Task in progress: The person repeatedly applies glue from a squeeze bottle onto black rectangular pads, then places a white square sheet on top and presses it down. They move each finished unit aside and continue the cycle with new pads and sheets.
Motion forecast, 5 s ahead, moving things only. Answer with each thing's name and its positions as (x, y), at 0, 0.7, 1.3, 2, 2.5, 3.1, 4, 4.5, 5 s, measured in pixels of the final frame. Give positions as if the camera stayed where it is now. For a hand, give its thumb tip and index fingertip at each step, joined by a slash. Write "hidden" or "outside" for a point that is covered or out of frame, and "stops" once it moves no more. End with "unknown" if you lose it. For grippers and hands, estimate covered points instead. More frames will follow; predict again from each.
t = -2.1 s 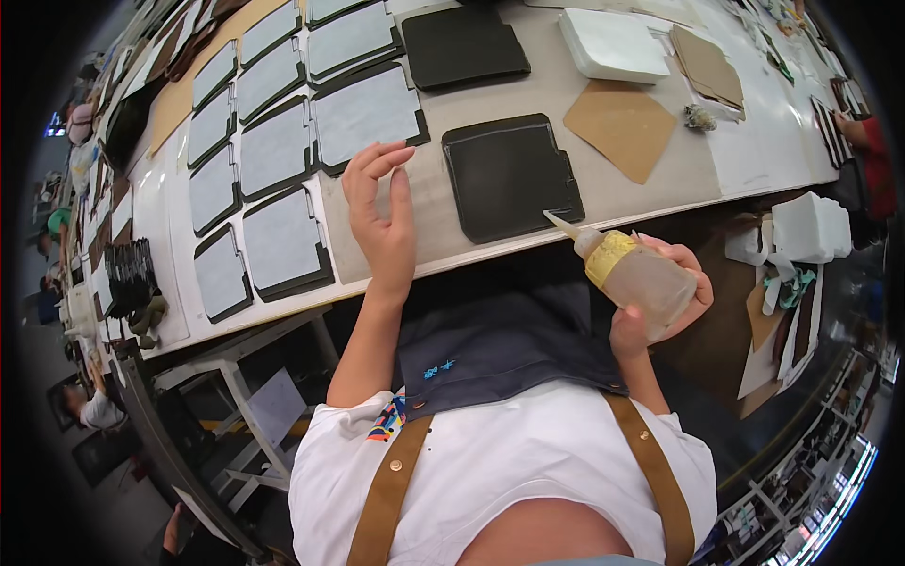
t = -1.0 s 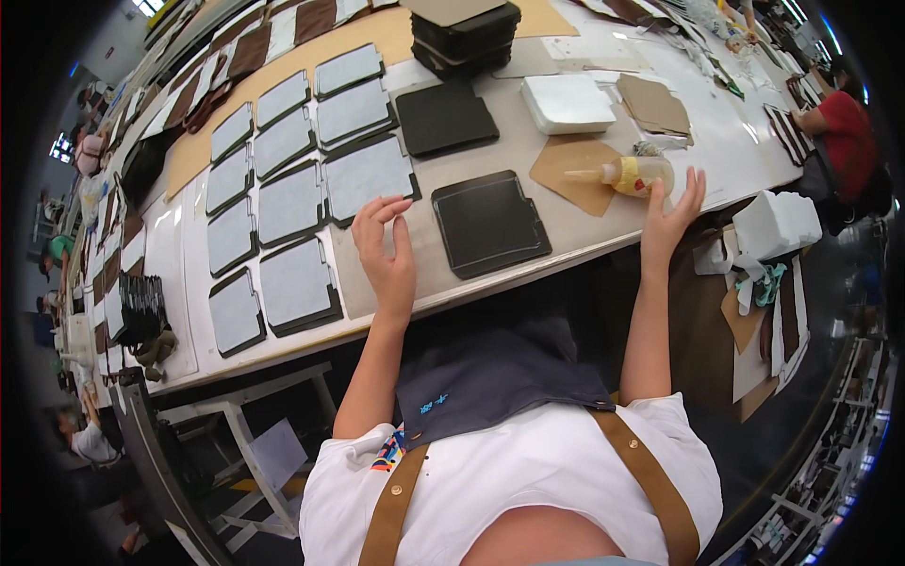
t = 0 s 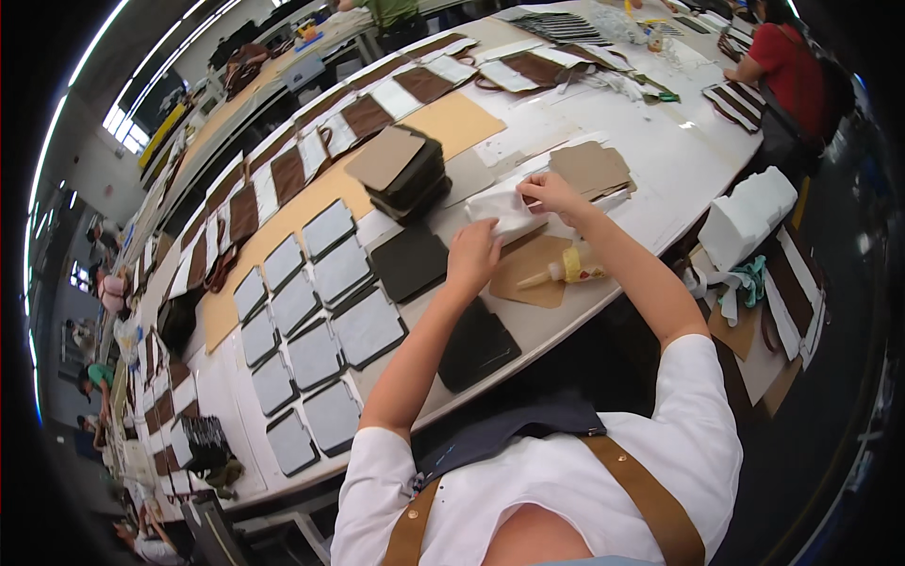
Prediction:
white square sheet: (505, 202) (446, 245) (447, 312) (462, 328) (477, 337) (475, 341) stops
left hand: (498, 240)/(495, 227) (411, 249)/(428, 239) (414, 302)/(435, 289) (428, 324)/(436, 306) (452, 356)/(426, 326) (457, 360)/(442, 341) (458, 362)/(442, 342) (457, 363)/(442, 344) (441, 364)/(434, 342)
right hand: (519, 184)/(517, 190) (453, 295)/(444, 283) (471, 286)/(468, 279) (491, 305)/(494, 306) (502, 314)/(507, 313) (493, 320)/(499, 315) (493, 324)/(483, 306) (495, 327)/(489, 314) (495, 328)/(490, 310)

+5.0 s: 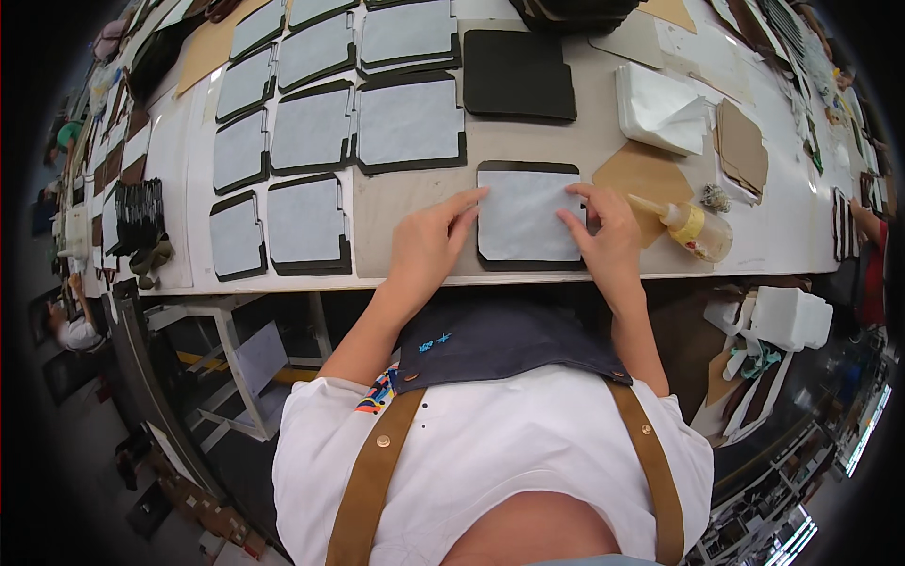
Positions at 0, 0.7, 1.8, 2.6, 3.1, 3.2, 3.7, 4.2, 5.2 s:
left hand: (476, 216)/(481, 184) (478, 225)/(482, 182) (497, 288)/(493, 211) (482, 242)/(496, 217) (479, 227)/(492, 205) (479, 224)/(490, 208) (469, 230)/(481, 215) (483, 243)/(499, 229) (464, 232)/(479, 216)
right hand: (564, 214)/(573, 192) (573, 211)/(592, 173) (557, 286)/(582, 215) (570, 216)/(570, 200) (585, 272)/(589, 256) (585, 276)/(589, 260) (587, 271)/(590, 259) (586, 265)/(591, 256) (540, 269)/(545, 265)

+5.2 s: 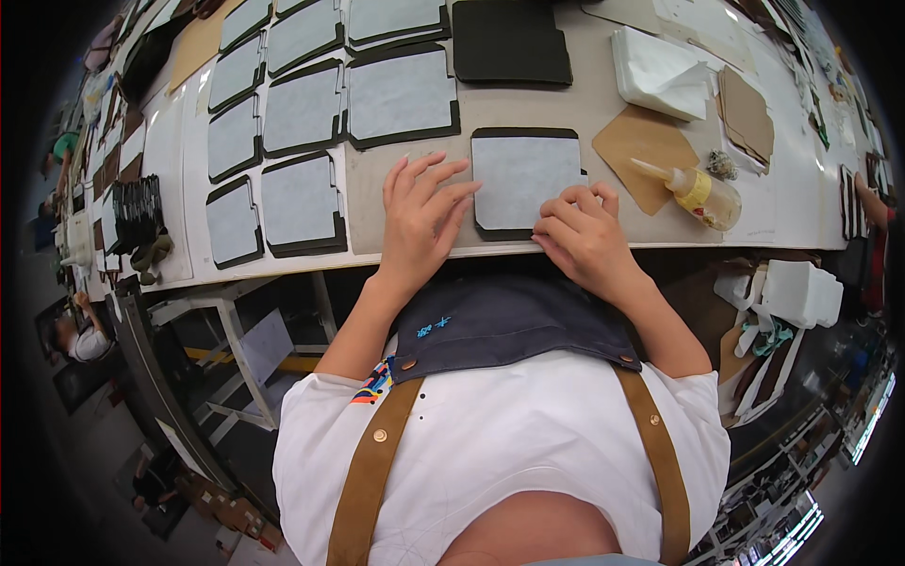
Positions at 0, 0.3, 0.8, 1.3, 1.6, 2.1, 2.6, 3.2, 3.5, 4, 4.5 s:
glue squeeze bottle with yellow label: (704, 197) (704, 197) (704, 197) (704, 197) (704, 197) (702, 200) (734, 197) (665, 198) (662, 198) stops
black rectangular pad: (527, 183) (527, 183) (527, 174) (479, 164) (402, 95) stops
white square sheet: (527, 183) (527, 183) (527, 176) (479, 164) (401, 94) stops
right hand: (543, 238)/(547, 234) (546, 237)/(549, 236) (556, 230)/(556, 226) (587, 215)/(590, 210) (592, 206)/(595, 202) (719, 209)/(729, 197) (753, 225)/(751, 200) (662, 212)/(713, 191) (658, 212)/(711, 195) stops

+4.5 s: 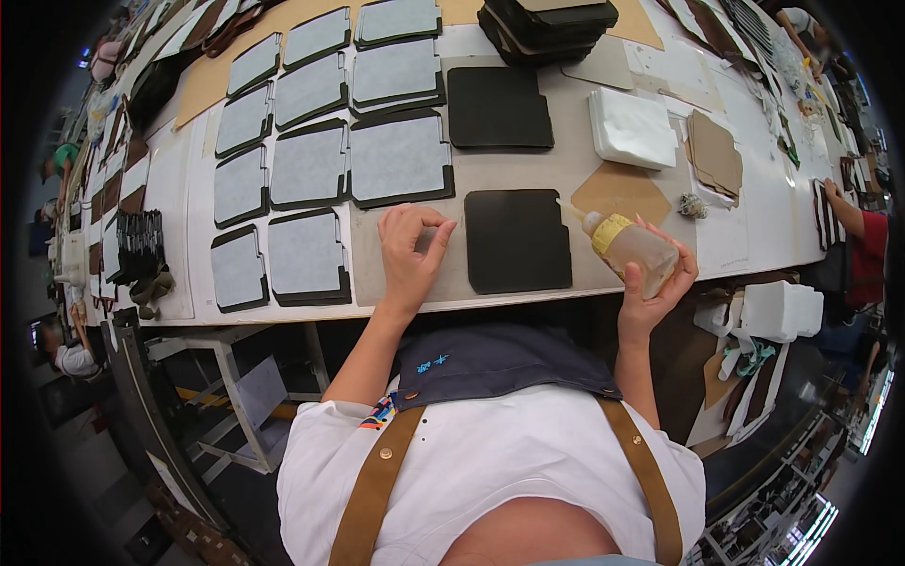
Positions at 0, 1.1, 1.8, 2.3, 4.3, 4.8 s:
glue squeeze bottle with yellow label: (631, 248) (574, 249) (566, 200) (556, 204) (645, 225) (650, 239)
left hand: (452, 225)/(443, 228) (453, 225)/(443, 227) (438, 217)/(437, 221) (443, 218)/(436, 222) (433, 217)/(429, 223) (432, 216)/(430, 221)
right hand: (626, 262)/(677, 240) (556, 271)/(617, 236) (580, 217)/(610, 156) (569, 216)/(587, 153) (661, 250)/(677, 180) (664, 267)/(681, 194)

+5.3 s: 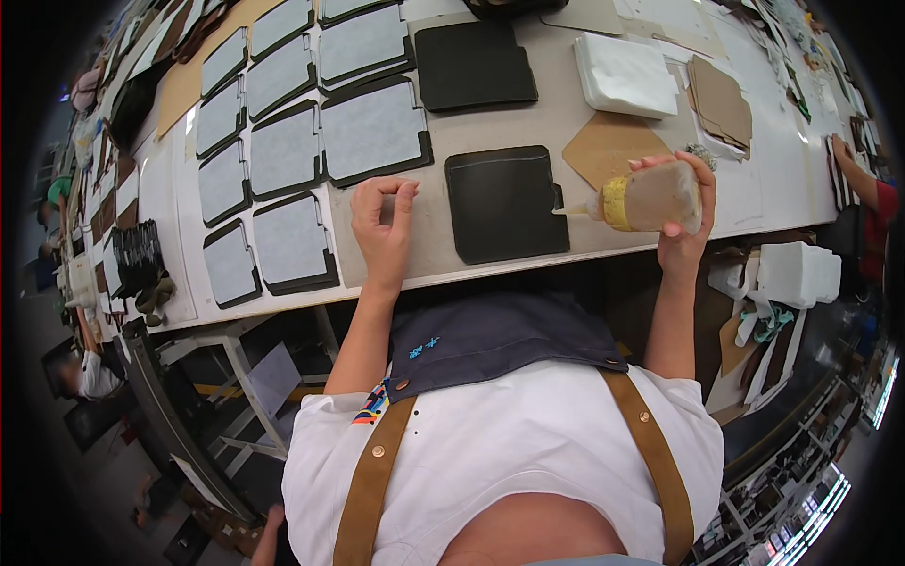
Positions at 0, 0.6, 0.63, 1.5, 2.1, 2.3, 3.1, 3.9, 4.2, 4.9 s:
glue squeeze bottle with yellow label: (646, 200) (668, 236) (671, 237) (617, 299) (545, 299) (593, 261) (685, 209) stops
white square sheet: hidden hidden hidden hidden hidden hidden (628, 69) (631, 68) (630, 70) (777, 110)
right hand: (666, 232)/(676, 149) (707, 258)/(695, 196) (714, 259)/(698, 202) (605, 326)/(668, 293) (530, 341)/(597, 283) (633, 302)/(641, 234) (623, 113)/(626, 95) (637, 82)/(643, 88) (624, 86)/(635, 96) (788, 140)/(782, 134)

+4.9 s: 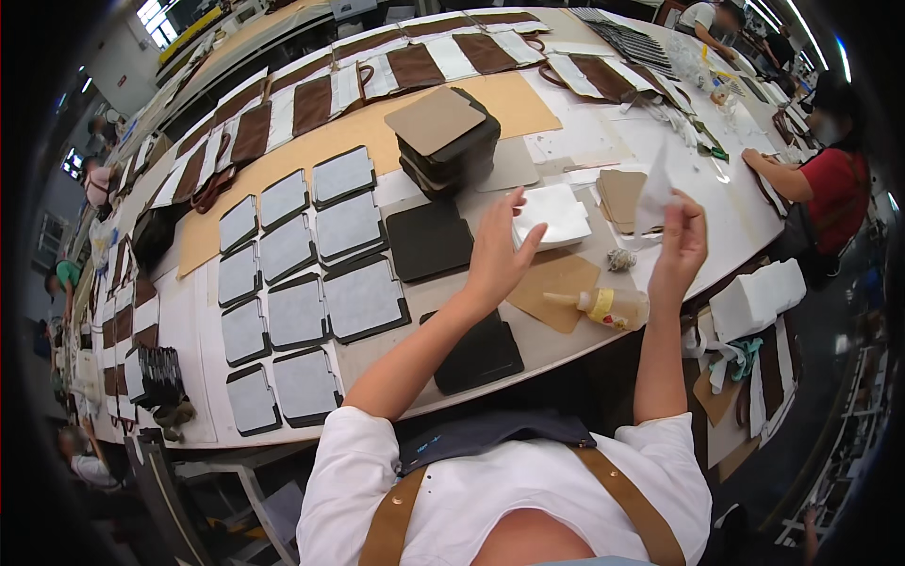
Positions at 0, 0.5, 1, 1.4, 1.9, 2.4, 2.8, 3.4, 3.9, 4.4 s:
white square sheet: (656, 191) (482, 291) (488, 326) (483, 345) (474, 343) stops
left hand: (542, 226)/(524, 198) (458, 269)/(482, 270) (454, 330)/(455, 316) (456, 366)/(438, 324) (449, 364)/(439, 337) (451, 364)/(439, 338) (451, 365)/(439, 337) (449, 367)/(438, 338) (442, 363)/(433, 338) (450, 369)/(435, 332)
right hand: (670, 210)/(666, 208) (528, 301)/(546, 262) (518, 318)/(520, 315) (513, 329)/(516, 325) (501, 328)/(507, 322) (504, 328)/(505, 311) (502, 329)/(497, 316) (501, 331)/(497, 317) (502, 332)/(498, 317) (502, 335)/(501, 304)

